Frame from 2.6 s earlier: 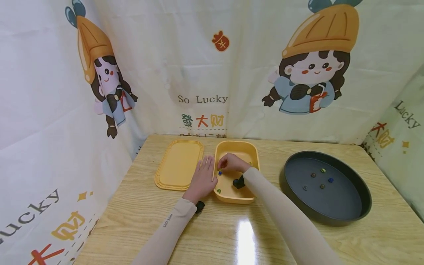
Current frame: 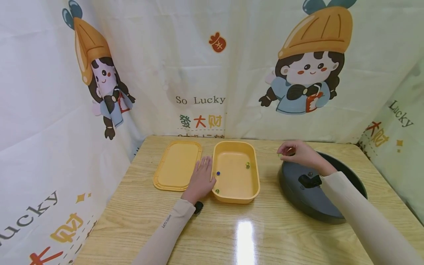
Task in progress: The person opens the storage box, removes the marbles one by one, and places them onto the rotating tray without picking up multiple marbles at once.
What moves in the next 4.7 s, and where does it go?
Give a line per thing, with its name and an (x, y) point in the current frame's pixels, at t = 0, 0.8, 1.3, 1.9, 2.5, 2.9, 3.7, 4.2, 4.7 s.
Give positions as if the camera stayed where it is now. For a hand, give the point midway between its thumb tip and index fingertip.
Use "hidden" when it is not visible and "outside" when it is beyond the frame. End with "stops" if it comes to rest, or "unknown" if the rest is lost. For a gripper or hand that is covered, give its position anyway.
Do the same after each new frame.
yellow-green glass marble: (280, 155) (299, 167) (297, 171) stops
right hand: (281, 158) (301, 170) (301, 173) (300, 175) (306, 164) (296, 153) (230, 155) (218, 166) (217, 174)

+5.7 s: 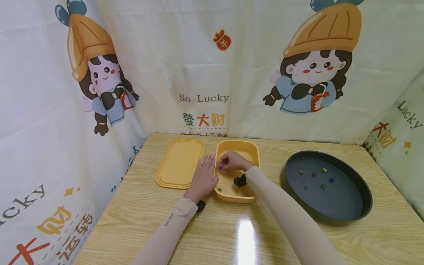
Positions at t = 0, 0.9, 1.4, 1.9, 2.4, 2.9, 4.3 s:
blue glass marble: (221, 167) (252, 158) (287, 161) (322, 165) (335, 173) (336, 185) (335, 190)
right hand: (221, 171) (251, 161) (288, 164) (323, 168) (337, 176) (339, 188) (347, 180)

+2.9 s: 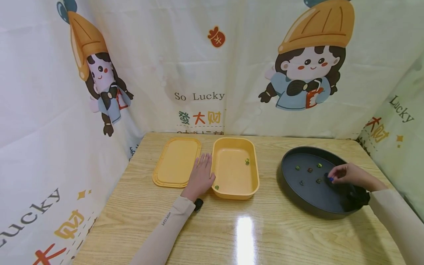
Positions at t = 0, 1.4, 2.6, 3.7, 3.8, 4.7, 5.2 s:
right hand: (334, 183) (341, 175) (255, 148) (220, 176) (219, 178) (217, 190) (218, 191)

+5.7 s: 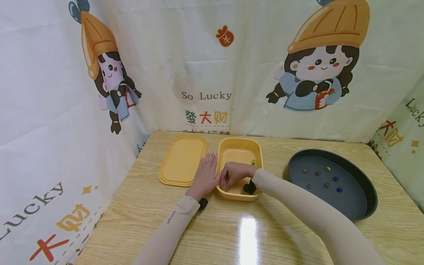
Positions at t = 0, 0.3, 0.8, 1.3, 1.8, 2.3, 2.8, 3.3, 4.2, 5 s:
green glass marble: (224, 188) (226, 184) (234, 170) (254, 161) (289, 159) (304, 168) (297, 174) (293, 176) stops
right hand: (224, 190) (226, 186) (234, 174) (257, 164) (290, 162) (305, 170) (300, 176) (297, 179) (311, 167) (354, 171)

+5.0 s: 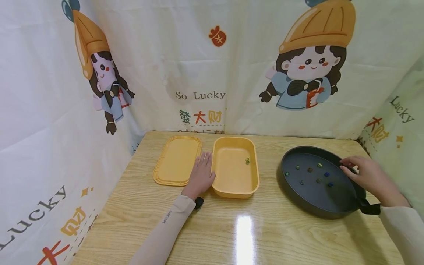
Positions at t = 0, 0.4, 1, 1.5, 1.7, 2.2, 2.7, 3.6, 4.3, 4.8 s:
right hand: (344, 167) (355, 167) (357, 171) (353, 174) (353, 174) (356, 174) stops

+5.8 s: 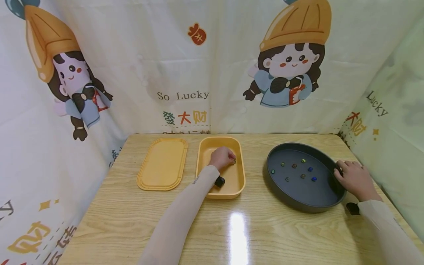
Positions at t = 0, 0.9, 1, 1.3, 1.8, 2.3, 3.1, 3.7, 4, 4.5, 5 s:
clear greenish glass marble: (234, 162) hidden hidden hidden (243, 151) (273, 150) (311, 166) (315, 178) (314, 179) (310, 182) (309, 184)
left hand: (235, 162) (236, 164) (236, 163) (236, 159) (245, 151) (275, 150) (313, 168) (318, 181) (317, 183) (313, 185) (311, 186)

